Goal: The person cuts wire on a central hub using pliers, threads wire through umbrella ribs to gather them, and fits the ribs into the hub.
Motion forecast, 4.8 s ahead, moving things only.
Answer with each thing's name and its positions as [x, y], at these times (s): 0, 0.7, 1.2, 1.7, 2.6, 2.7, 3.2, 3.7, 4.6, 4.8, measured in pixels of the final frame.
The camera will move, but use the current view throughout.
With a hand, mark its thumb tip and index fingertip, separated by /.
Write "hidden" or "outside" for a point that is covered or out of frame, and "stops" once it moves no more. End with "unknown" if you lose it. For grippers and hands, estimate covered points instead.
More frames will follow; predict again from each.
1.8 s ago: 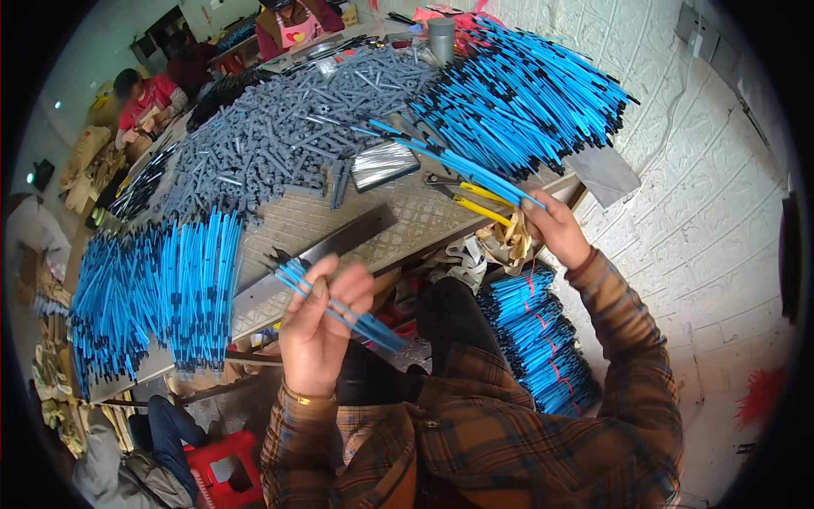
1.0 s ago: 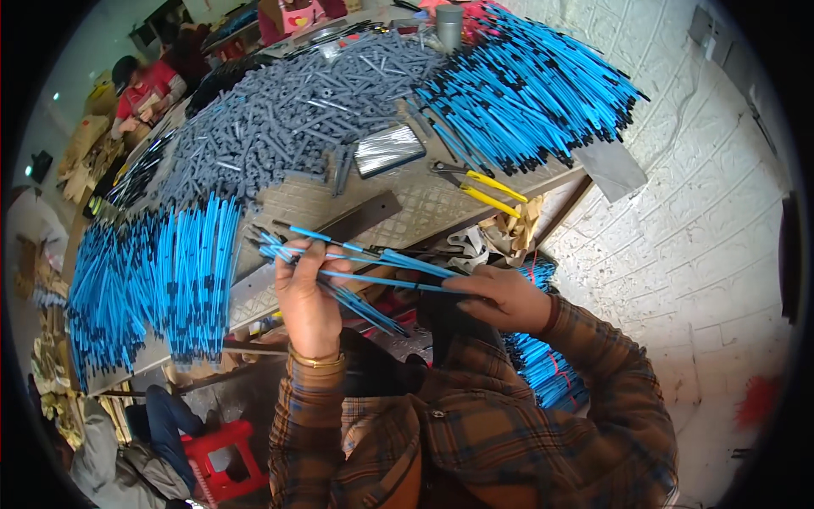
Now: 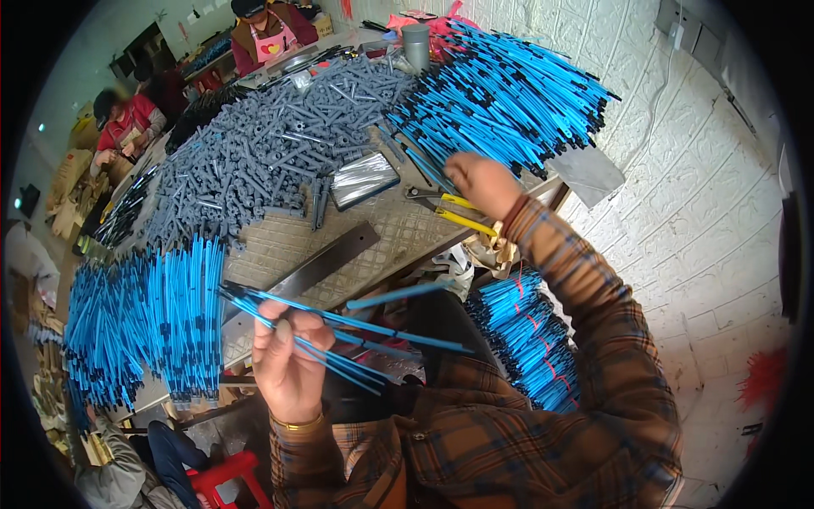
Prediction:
bundle of blue umbrella ribs: [305, 341] [315, 342] [329, 330] [290, 297] [331, 343] [341, 344] [331, 350] [311, 335] [308, 357] [319, 350]
blue folding umbrella rib: hidden hidden [435, 100] [332, 269] hidden hidden hidden hidden hidden hidden
left hand: [272, 330]/[273, 306] [309, 330]/[327, 310] [327, 318]/[339, 291] [281, 272]/[276, 268] [328, 347]/[334, 324] [343, 351]/[352, 324] [345, 355]/[357, 324] [314, 332]/[313, 296] [274, 357]/[275, 337] [314, 348]/[324, 328]
right hand: [453, 175]/[454, 169] [510, 134]/[511, 131] [469, 135]/[476, 131] [413, 322]/[410, 316] [509, 186]/[513, 168] [538, 172]/[544, 154] [518, 137]/[522, 128] [515, 119]/[500, 115] [510, 153]/[521, 152] [513, 141]/[517, 140]

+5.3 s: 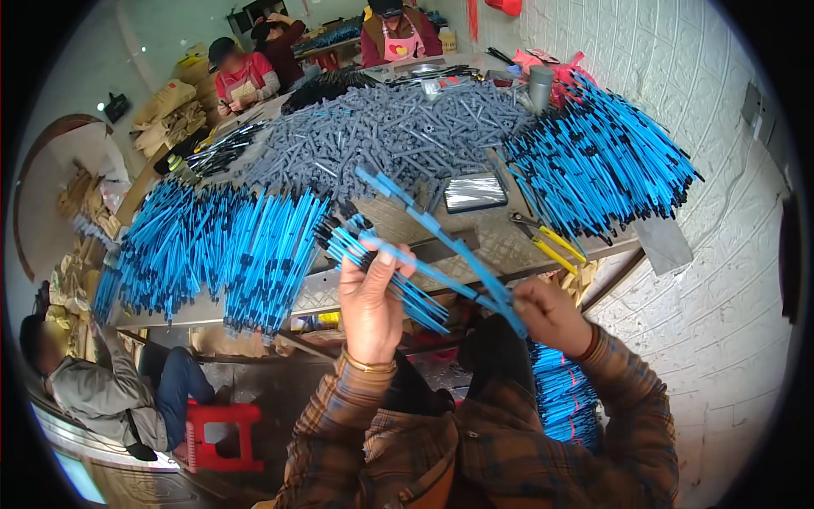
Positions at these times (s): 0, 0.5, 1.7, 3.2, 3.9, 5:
bundle of blue umbrella ribs: [385, 275] [403, 280] [404, 315] [408, 307] [407, 289] [369, 293]
blue folding umbrella rib: [448, 246] [433, 287] hidden hidden hidden hidden
blue folding umbrella rib: hidden hidden hidden [540, 126] [576, 176] [408, 296]
left hand: [388, 255]/[382, 243] [400, 256]/[382, 250] [401, 305]/[412, 286] [404, 301]/[412, 280] [405, 283]/[405, 257] [357, 286]/[364, 273]
right hand: [519, 305]/[518, 300] [498, 349]/[497, 333] [596, 213]/[596, 225] [565, 156]/[570, 155] [628, 215]/[627, 218] [475, 366]/[468, 351]

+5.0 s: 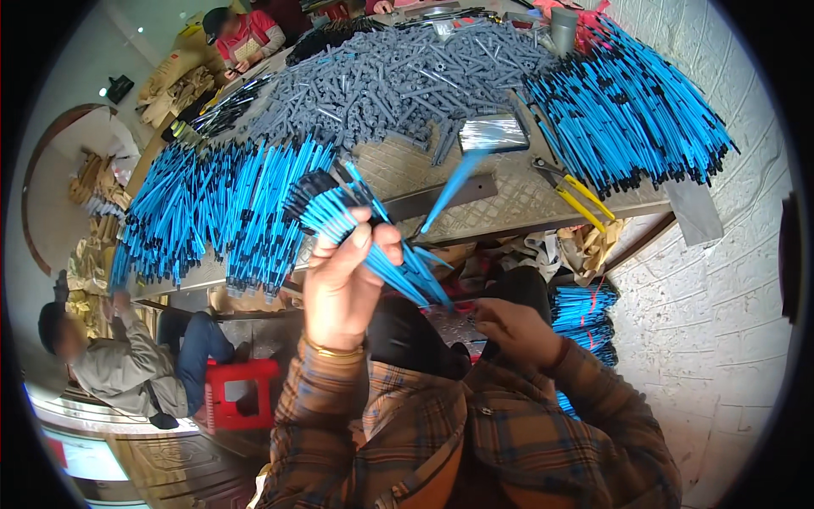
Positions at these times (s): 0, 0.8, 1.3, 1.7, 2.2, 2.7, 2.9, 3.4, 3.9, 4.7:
bundle of blue umbrella ribs: [365, 242] [348, 346] [359, 351] [339, 363] [350, 373] [380, 288] [388, 258] [393, 249] [400, 237] [405, 238]
left hand: [350, 234]/[359, 219] [291, 265]/[334, 253] [288, 229]/[350, 250] [353, 310]/[402, 359] [336, 334]/[409, 366] [382, 302]/[412, 287] [407, 289]/[415, 267] [407, 276]/[417, 259] [414, 253]/[421, 237] [419, 245]/[424, 227]
right hand: [489, 323]/[483, 306] [419, 377]/[365, 260] [425, 370]/[378, 280] [437, 348]/[409, 278] [441, 349]/[388, 303] [427, 189]/[372, 204] [447, 147]/[443, 138] [502, 143]/[504, 138] [493, 135]/[493, 132] [485, 131]/[482, 126]

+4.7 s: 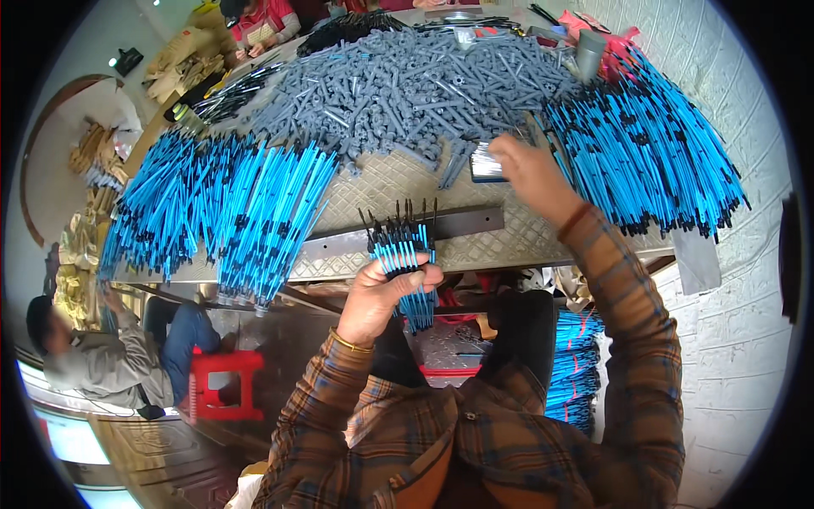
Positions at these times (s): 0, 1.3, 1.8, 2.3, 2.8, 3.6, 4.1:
thin metal wire: hidden [415, 242] [407, 246] [404, 252] [401, 258] [394, 262] hidden
left hand: [418, 276]/[425, 258] [421, 278]/[428, 262] [422, 282]/[430, 264] [425, 285]/[433, 265] [424, 288]/[433, 269] stops
right hand: [499, 160]/[497, 154] [433, 251]/[425, 238] [432, 254]/[428, 245] [434, 259]/[428, 249] [437, 267]/[409, 246] [427, 272]/[411, 258] [399, 272]/[403, 262]

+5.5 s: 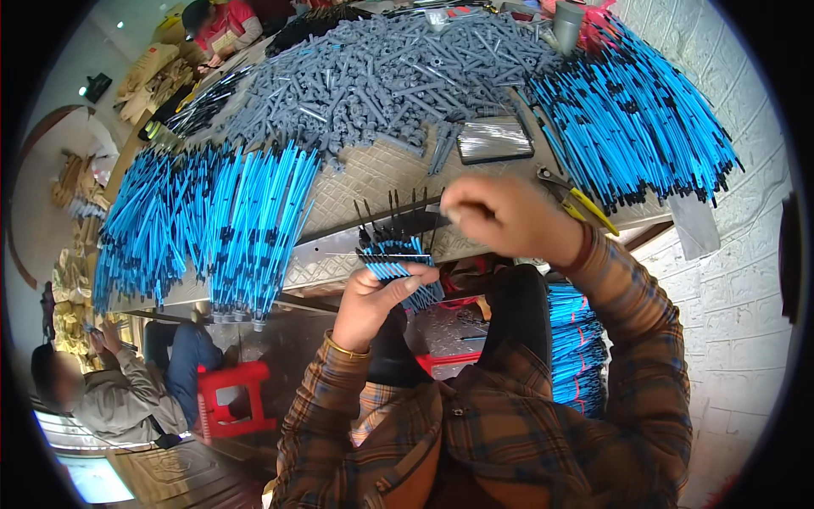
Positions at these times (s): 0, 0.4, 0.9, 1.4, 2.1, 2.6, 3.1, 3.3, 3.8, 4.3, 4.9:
thin metal wire: [392, 256] [395, 259] [377, 248] [375, 240] [383, 225] [388, 223] [382, 225] [382, 231] [413, 282] [380, 236] [372, 217]
blue folding umbrella rib: hidden hidden hidden [421, 252] [436, 253] [453, 254] [599, 128] outside [360, 24] [336, 51] [336, 51]
left hand: [415, 281]/[424, 270] [419, 282]/[428, 271] [415, 279]/[423, 264] [414, 274]/[421, 257] [412, 269]/[417, 256] [411, 268]/[416, 255] [406, 268]/[413, 254] [411, 269]/[419, 258] [426, 304]/[439, 289] [409, 278]/[418, 262] [402, 261]/[413, 243]
right hand: [466, 213]/[454, 206] [448, 238]/[429, 229] [448, 234]/[429, 226] [435, 243]/[428, 234] [441, 229]/[438, 219] [455, 205]/[460, 200] [660, 44]/[650, 54] outside outside [572, 107]/[565, 96] [578, 143]/[586, 143]

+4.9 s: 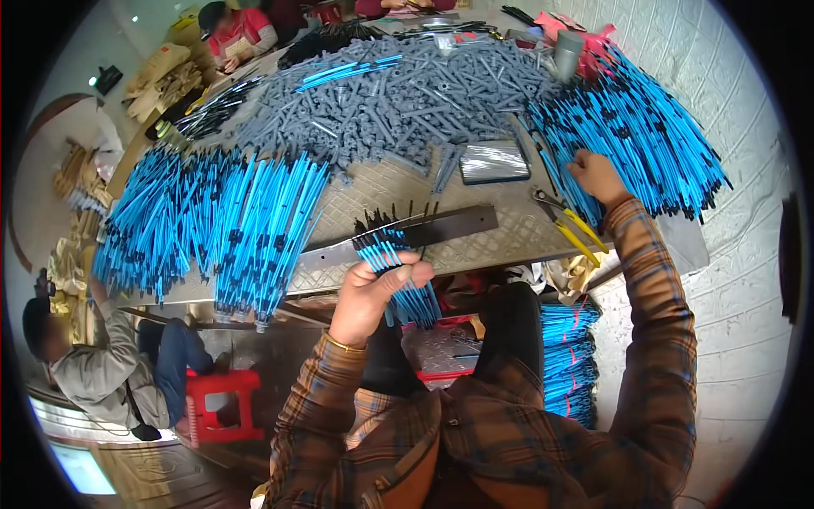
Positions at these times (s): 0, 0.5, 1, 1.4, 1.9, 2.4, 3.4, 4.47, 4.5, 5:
thin metal wire: [378, 229] [371, 230] [372, 227] [363, 223] [363, 219] [357, 226] [369, 227] [359, 231] stops
blue folding umbrella rib: hidden [582, 145] [587, 129] [574, 166] [468, 268] [412, 274] [440, 260] [423, 249] stops
right hand: [570, 168]/[578, 168] [577, 151]/[582, 154] [584, 135]/[583, 134] [583, 168]/[573, 162] [464, 285]/[461, 280] [431, 297]/[441, 298] [443, 275]/[459, 278] [432, 260]/[439, 255] stops

